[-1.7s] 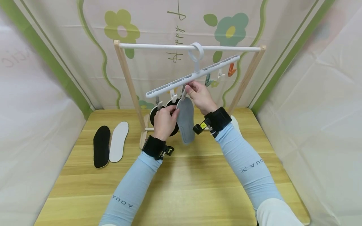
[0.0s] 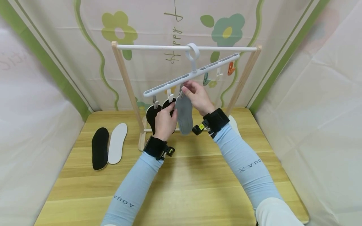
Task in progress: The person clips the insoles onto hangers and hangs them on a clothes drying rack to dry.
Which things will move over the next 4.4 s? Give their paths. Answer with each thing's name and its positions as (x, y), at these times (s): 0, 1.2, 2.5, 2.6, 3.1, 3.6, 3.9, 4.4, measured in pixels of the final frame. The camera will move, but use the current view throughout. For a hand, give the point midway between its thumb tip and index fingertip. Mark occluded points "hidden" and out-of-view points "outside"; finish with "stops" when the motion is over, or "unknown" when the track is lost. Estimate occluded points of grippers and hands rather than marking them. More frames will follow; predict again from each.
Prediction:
left hand: (176, 105) (175, 109) (162, 148) (162, 151) (162, 161) (164, 166) (166, 168) (166, 171)
right hand: (182, 86) (182, 85) (205, 131) (209, 138) (235, 144) (248, 134) (243, 128) (240, 132)

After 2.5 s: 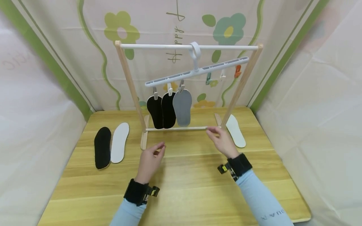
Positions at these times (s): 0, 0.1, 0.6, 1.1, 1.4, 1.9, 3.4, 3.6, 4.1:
pale greenish-white insole: (236, 131) (236, 131) (236, 131) (236, 131) (236, 131) (237, 127) (246, 138) (250, 137) (259, 135)
left hand: (165, 146) (164, 149) (165, 159) (167, 164) (169, 166) (169, 169) (173, 138) (177, 114) (206, 87)
right hand: (207, 129) (212, 136) (237, 142) (249, 132) (245, 127) (241, 131) (252, 143) (251, 143) (239, 139)

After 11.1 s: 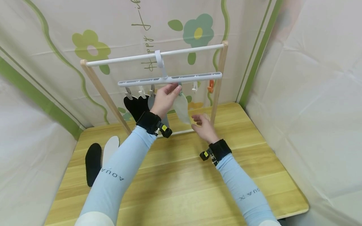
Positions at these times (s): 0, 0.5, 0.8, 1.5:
left hand: (180, 84) (180, 83) (177, 82) (169, 92)
right hand: (192, 121) (195, 123) (196, 124) (200, 132)

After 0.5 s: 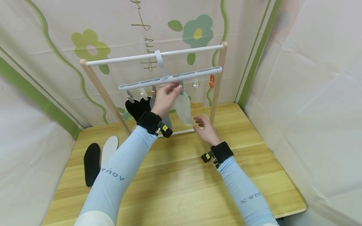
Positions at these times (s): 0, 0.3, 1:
left hand: (180, 83) (177, 82) (169, 92)
right hand: (194, 123) (195, 124) (199, 132)

